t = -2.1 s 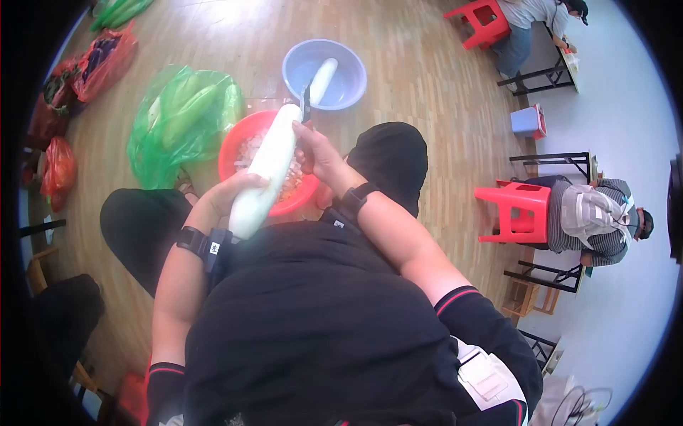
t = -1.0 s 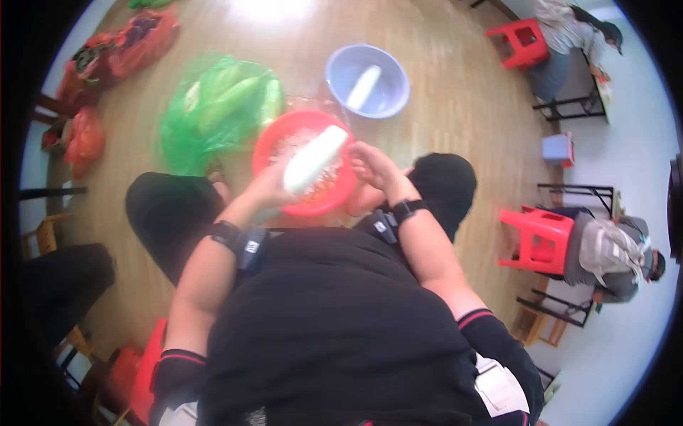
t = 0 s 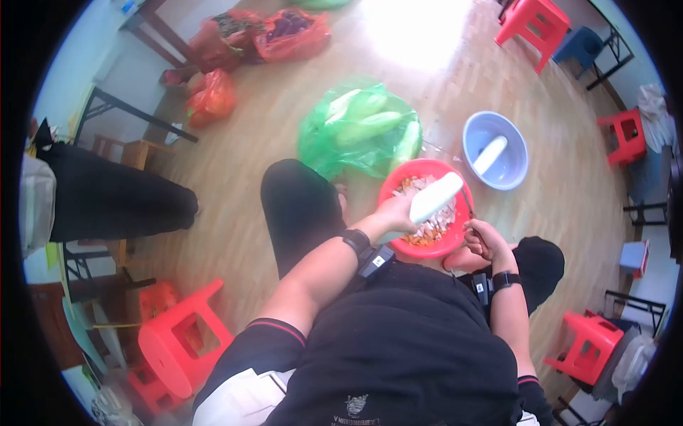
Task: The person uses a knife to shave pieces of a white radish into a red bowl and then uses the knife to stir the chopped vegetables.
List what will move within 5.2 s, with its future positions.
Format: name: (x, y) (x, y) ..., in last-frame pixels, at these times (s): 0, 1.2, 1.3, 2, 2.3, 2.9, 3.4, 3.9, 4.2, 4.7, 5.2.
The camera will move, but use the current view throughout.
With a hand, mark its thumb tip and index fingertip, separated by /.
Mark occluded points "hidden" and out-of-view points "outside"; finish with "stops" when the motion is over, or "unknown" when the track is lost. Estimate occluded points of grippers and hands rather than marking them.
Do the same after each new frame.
peeled white radish: (430, 200) (440, 195) (440, 193) (426, 202) (432, 206) (432, 206) (436, 207) (444, 214) (443, 216) (447, 217) (455, 224)
knife with reddish handle: (470, 209) (481, 196) (482, 194) (456, 194) (450, 195) (452, 191) (456, 189) (464, 191) (484, 184) (484, 188) (508, 189)
left hand: (416, 231)/(414, 199) (422, 219)/(424, 190) (424, 221)/(425, 191) (434, 212)/(430, 205) (437, 215)/(436, 209) (434, 213)/(435, 211) (436, 215)/(438, 213) (440, 230)/(444, 221) (436, 234)/(440, 218) (437, 240)/(444, 223) (443, 245)/(450, 229)
right hand: (467, 222)/(466, 228) (482, 220)/(487, 210) (480, 219)/(486, 209) (461, 214)/(463, 211) (458, 214)/(460, 217) (460, 210)/(460, 215) (465, 206)/(465, 211) (473, 206)/(475, 209) (488, 202)/(489, 207) (489, 203)/(490, 211) (499, 199)/(488, 199)

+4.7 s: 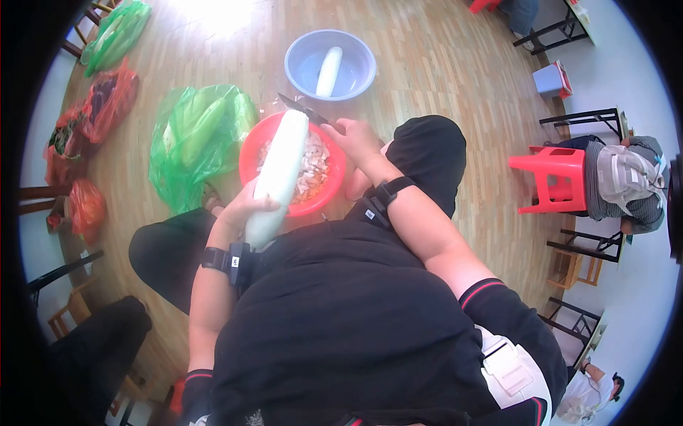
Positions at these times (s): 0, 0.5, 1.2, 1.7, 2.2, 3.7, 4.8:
peeled white radish: (280, 174) (289, 176) (270, 172) (259, 169) (263, 170) (249, 164) (236, 154)
knife with reddish handle: (311, 114) (326, 100) (318, 95) (280, 136) (279, 139) (308, 114) (287, 149)
left hand: (279, 206)/(286, 178) (284, 208)/(294, 181) (277, 181)/(277, 165) (257, 174)/(271, 169) (261, 178)/(274, 169) (238, 155)/(258, 154) (227, 152)/(241, 144)
right hand: (324, 125)/(335, 131) (319, 118)/(312, 125) (317, 112)/(316, 122) (299, 150)/(308, 151) (297, 152)/(306, 148) (314, 131)/(323, 133) (292, 166)/(293, 170)

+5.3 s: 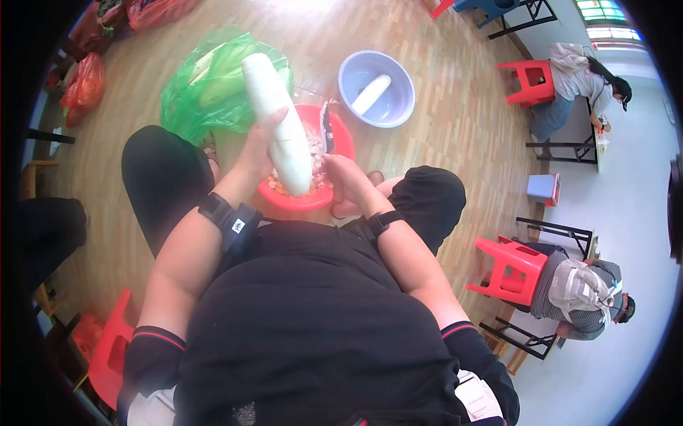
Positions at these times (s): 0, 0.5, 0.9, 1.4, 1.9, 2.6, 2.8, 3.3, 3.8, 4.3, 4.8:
peeled white radish: (279, 124) (278, 115) (287, 111) (312, 138) (321, 165) (313, 164) (308, 165) (296, 155) (294, 155) (304, 154) (296, 150)
knife with reddish handle: (329, 138) (329, 134) (335, 128) (373, 132) (393, 130) (381, 115) (371, 113) (366, 119) (306, 142) (348, 121) (305, 140)
left hand: (283, 110)/(291, 110) (282, 112)/(284, 103) (297, 121)/(297, 100) (288, 127)/(319, 127) (287, 139)/(315, 147) (316, 198)/(318, 158) (311, 194)/(313, 155) (300, 178)/(294, 147) (305, 174)/(308, 151) (305, 182)/(307, 153) (296, 177)/(287, 151)
right hand: (324, 154)/(318, 163) (325, 154)/(320, 154) (337, 142)/(317, 146) (363, 143)/(354, 145) (375, 137)/(371, 137) (363, 129)/(363, 128) (352, 131)/(353, 128) (357, 135)/(352, 137) (323, 161)/(321, 158) (356, 141)/(355, 143) (322, 158)/(322, 155)

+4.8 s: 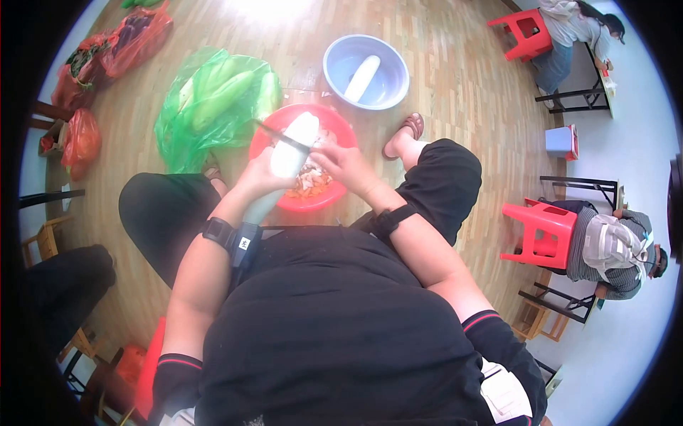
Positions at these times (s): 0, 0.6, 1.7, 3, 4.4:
knife with reddish handle: (293, 143) (300, 139) (291, 145) (320, 127) (302, 141)
right hand: (315, 158)/(315, 153) (318, 153)/(319, 150) (309, 161)/(316, 161) (334, 144)/(342, 149) (318, 157)/(324, 156)

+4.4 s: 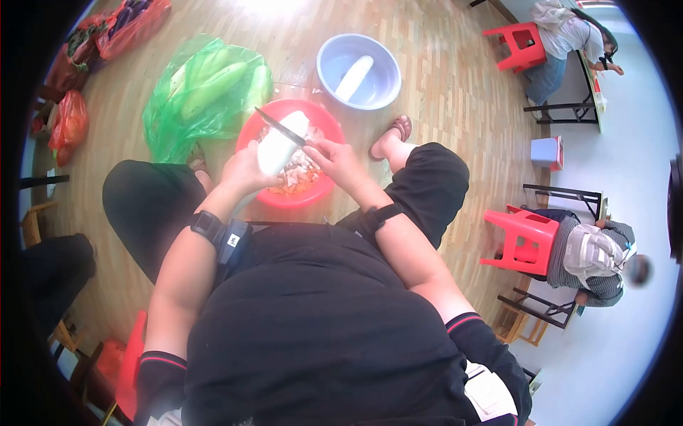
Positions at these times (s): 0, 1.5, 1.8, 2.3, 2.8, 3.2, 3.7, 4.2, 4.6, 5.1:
peeled white radish: (277, 150) (278, 153) (280, 151) (292, 165) (293, 165) (291, 161) (271, 152) (274, 153) (282, 158) (283, 157)
knife with reddish handle: (292, 135) (307, 120) (329, 112) (340, 107) (342, 109) (339, 113) (314, 113) (295, 139) (336, 120) (313, 117)
left hand: (276, 181)/(257, 153) (288, 174)/(277, 151) (287, 176)/(277, 152) (296, 192)/(301, 161) (297, 173)/(299, 156) (302, 165)/(296, 146) (285, 162)/(283, 143) (283, 162)/(285, 146) (289, 175)/(293, 149) (289, 176)/(292, 148)
right hand: (308, 152)/(313, 152) (320, 140)/(322, 149) (333, 130)/(334, 145) (334, 126)/(326, 126) (334, 126)/(326, 127) (330, 126)/(323, 127) (321, 134)/(319, 140) (308, 155)/(314, 161) (337, 133)/(342, 147) (322, 137)/(325, 148)

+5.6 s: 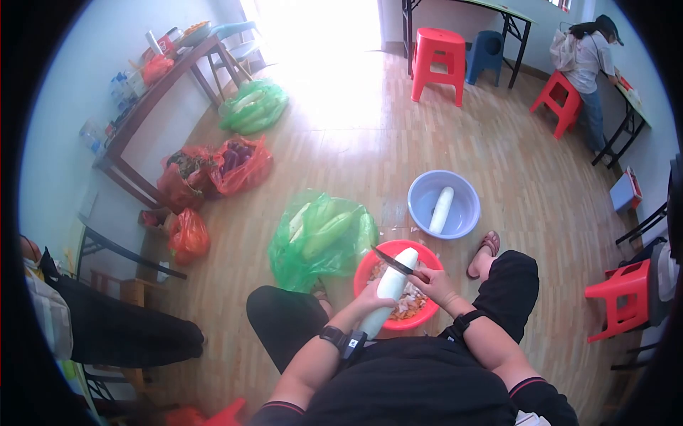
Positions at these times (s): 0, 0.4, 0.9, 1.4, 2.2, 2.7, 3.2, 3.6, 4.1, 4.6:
knife with reddish handle: (400, 266) (424, 251) (398, 270) (415, 253) (399, 273) (421, 245) (425, 247) (414, 255) (415, 259) (425, 250)
left hand: (396, 303)/(395, 283) (395, 304)/(393, 279) (389, 288)/(392, 280) (388, 288)/(393, 281) (383, 284)/(394, 287) (391, 293)/(396, 284) (395, 301)/(397, 283) (395, 304)/(394, 284) stops
right hand: (412, 277)/(415, 276) (430, 265)/(437, 273) (411, 281)/(417, 282) (423, 267)/(429, 271) (409, 283)/(415, 284) (428, 260)/(434, 267) (430, 261)/(436, 268) (423, 267)/(431, 272) (422, 269)/(430, 278) (431, 263)/(441, 271)

